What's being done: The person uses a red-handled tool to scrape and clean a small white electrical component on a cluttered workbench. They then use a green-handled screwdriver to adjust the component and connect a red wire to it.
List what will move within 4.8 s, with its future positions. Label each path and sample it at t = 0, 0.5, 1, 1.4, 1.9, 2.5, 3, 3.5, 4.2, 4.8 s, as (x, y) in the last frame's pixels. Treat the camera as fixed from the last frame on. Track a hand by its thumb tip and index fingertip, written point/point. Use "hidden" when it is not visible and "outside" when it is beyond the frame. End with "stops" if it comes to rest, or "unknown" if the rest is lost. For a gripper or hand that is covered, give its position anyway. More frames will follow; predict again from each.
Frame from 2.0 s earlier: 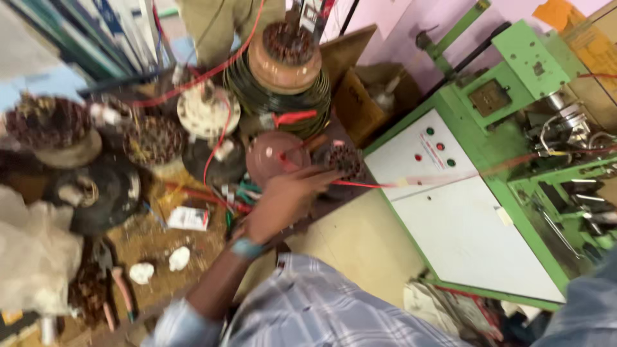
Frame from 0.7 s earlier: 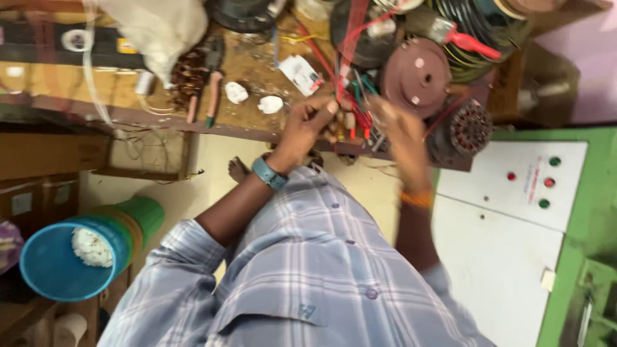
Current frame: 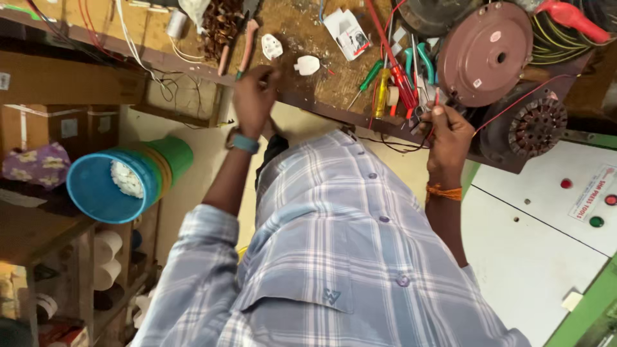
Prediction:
red and black wire: (435, 102) (450, 92) (430, 86) (367, 77) (338, 75) (331, 79) (330, 78) (328, 86) (318, 84) (330, 75)
small white cable sleeve: (296, 67) (294, 61) (292, 55) (290, 49) (324, 71) hidden hidden (342, 111) (330, 111) hidden
left hand: (280, 71)/(274, 65) (305, 62)/(296, 59) (292, 55)/(287, 44) (279, 48)/(289, 45) (314, 69)/(323, 64) (337, 86)/(341, 85) (337, 85)/(341, 70) (317, 82)/(317, 80) (306, 75)/(310, 81) (309, 72)/(312, 71)
right hand: (437, 105)/(428, 103) (449, 98)/(443, 92) (428, 93)/(423, 89) (369, 84)/(368, 78) (347, 83)/(347, 81) (344, 88)/(339, 65) (346, 97)/(343, 91) (334, 92)/(330, 96) (323, 94)/(329, 88) (330, 83)/(333, 85)

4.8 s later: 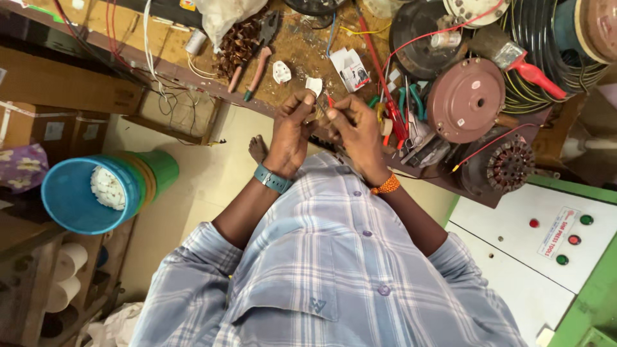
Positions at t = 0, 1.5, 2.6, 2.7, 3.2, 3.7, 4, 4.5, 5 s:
white plug base with terminals: (281, 72) (283, 76) (332, 90) (332, 89) (311, 73) (310, 105) (300, 100) (308, 107) (310, 84)
red and black wire: (331, 103) (420, 123) (369, 100) (367, 100) (362, 77) (338, 91) (334, 93) (330, 93) (327, 100)
small white cable sleeve: hidden hidden (374, 102) (369, 102) hidden hidden hidden hidden (371, 114)
left hand: (312, 99)/(315, 98) (289, 66)/(289, 58) (339, 107)/(323, 99) (338, 105)/(324, 98) (300, 74)/(297, 69) (326, 86)/(327, 82) (326, 91)/(327, 89) (306, 78)/(313, 82) (306, 90)/(303, 65)
right hand: (330, 110)/(332, 112) (421, 127)/(414, 128) (343, 88)/(346, 82) (339, 89)/(341, 82) (369, 78)/(349, 77) (343, 96)/(342, 97) (334, 100)/(337, 101) (338, 98)/(337, 99) (341, 98)/(351, 105)

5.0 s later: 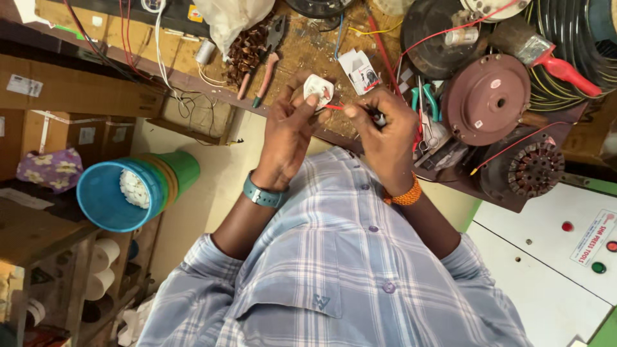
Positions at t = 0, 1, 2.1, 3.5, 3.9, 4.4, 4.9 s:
white plug base with terminals: (318, 91) (326, 105) (337, 104) (341, 90) stops
red and black wire: (335, 107) (348, 104) (348, 111) (353, 104) (350, 98) stops
left hand: (314, 97)/(311, 71) (333, 108)/(336, 96) (332, 109)/(311, 54) (334, 101)/(331, 77) (335, 100)/(334, 76) (339, 97)/(338, 76) (343, 99)/(341, 74)
right hand: (348, 105)/(359, 111) (363, 99)/(365, 116) (360, 117)/(371, 122) (353, 107)/(364, 112) (354, 104)/(362, 108) (353, 102)/(364, 108) (354, 103)/(370, 114)

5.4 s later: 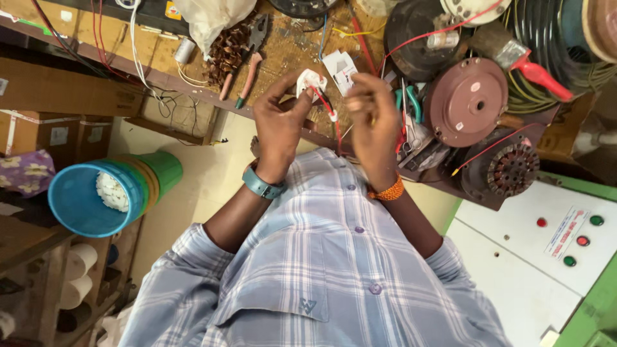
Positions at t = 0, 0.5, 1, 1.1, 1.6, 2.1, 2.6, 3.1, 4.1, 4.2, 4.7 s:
white plug base with terminals: (310, 84) (323, 90) (302, 74) (291, 72) (297, 87) (307, 89) (319, 99) (326, 103) (314, 99) (313, 99) (308, 96)
red and black wire: (326, 104) (336, 111) (323, 103) (317, 105) (314, 109) (322, 109) (336, 118) (341, 121) (334, 115) stops
green-handled screwdriver: hidden hidden (363, 118) (363, 118) (374, 112) (392, 103) (369, 106) (379, 118) (364, 102) (355, 111) (347, 110)
small white cable sleeve: (334, 117) (339, 123) (328, 113) (320, 112) (323, 123) (328, 124) (340, 133) (345, 135) (339, 128) (339, 127) (335, 124)
left hand: (312, 91)/(307, 70) (326, 96)/(316, 51) (301, 83)/(273, 49) (289, 80)/(269, 54) (298, 93)/(296, 72) (309, 91)/(312, 80) (327, 102)/(330, 88) (331, 106)/(336, 93) (320, 98)/(324, 90) (321, 97)/(323, 89) (313, 99)/(310, 88)
right hand: (350, 96)/(352, 85) (334, 91)/(336, 84) (383, 110)/(378, 114) (382, 125)/(380, 128) (355, 114)/(359, 82) (385, 121)/(422, 59) (353, 109)/(386, 98) (360, 111)/(398, 115) (353, 107)/(376, 91) (347, 110)/(368, 98) (342, 110)/(356, 95)

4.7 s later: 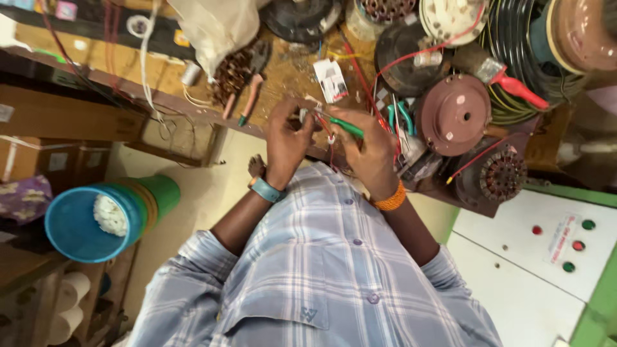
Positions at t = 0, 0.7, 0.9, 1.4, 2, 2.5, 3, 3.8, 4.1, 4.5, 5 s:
white plug base with terminals: (305, 115) (302, 103) (300, 104) (304, 111) (307, 100) (322, 102) (318, 96) (331, 92) (326, 93) (292, 79) (322, 94)
red and black wire: (326, 128) (324, 118) (323, 115) (328, 123) (319, 124) (330, 118) (327, 118) (357, 108) (348, 112) (339, 109) (351, 121)
green-handled screwdriver: (342, 125) (343, 106) (346, 104) (347, 115) (379, 122) (352, 121) (365, 123) (404, 130) (379, 119) (411, 107) (375, 116)
small white cable sleeve: (331, 140) (330, 128) (326, 126) (330, 132) (325, 138) (331, 138) (330, 135) (372, 147) (355, 137) (361, 137) (368, 160)
left hand: (309, 117)/(307, 107) (310, 101)/(312, 95) (307, 99)/(310, 92) (311, 108)/(314, 101) (307, 104)/(295, 78) (313, 108)/(290, 70) (307, 99)/(275, 60) (326, 88)/(339, 78) (319, 86)/(328, 85) (282, 73)/(284, 63) (335, 105)/(334, 87)
right hand: (338, 126)/(350, 111) (332, 112)/(344, 95) (334, 107)/(352, 89) (339, 116)/(356, 94) (370, 108)/(373, 99) (332, 106)/(337, 110) (343, 111)/(342, 105) (377, 121)/(369, 118) (364, 105)/(360, 96) (400, 87)/(397, 76) (352, 103)/(355, 102)

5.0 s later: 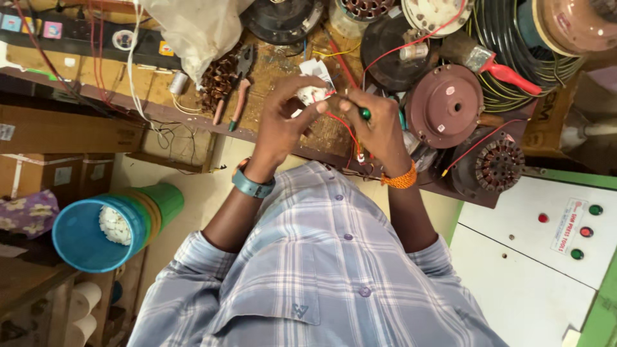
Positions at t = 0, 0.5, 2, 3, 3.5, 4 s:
white plug base with terminals: (311, 95) (304, 103) (310, 92) (312, 108) (330, 104) (327, 107)
red and black wire: (342, 120) (340, 129) (324, 114) (313, 141) (335, 149) (333, 153)
green-handled screwdriver: (365, 114) (361, 122) (360, 137) (348, 139) (366, 127) (360, 132)
left hand: (324, 105)/(322, 88) (325, 106)/(325, 98) (298, 99)/(304, 68) (297, 112)/(306, 87) (328, 115)/(296, 63) (325, 113)/(295, 68)
right hand: (342, 102)/(345, 101) (335, 112)/(339, 110) (337, 115)/(341, 107) (326, 121)/(332, 112) (343, 110)/(346, 109) (338, 117)/(340, 113)

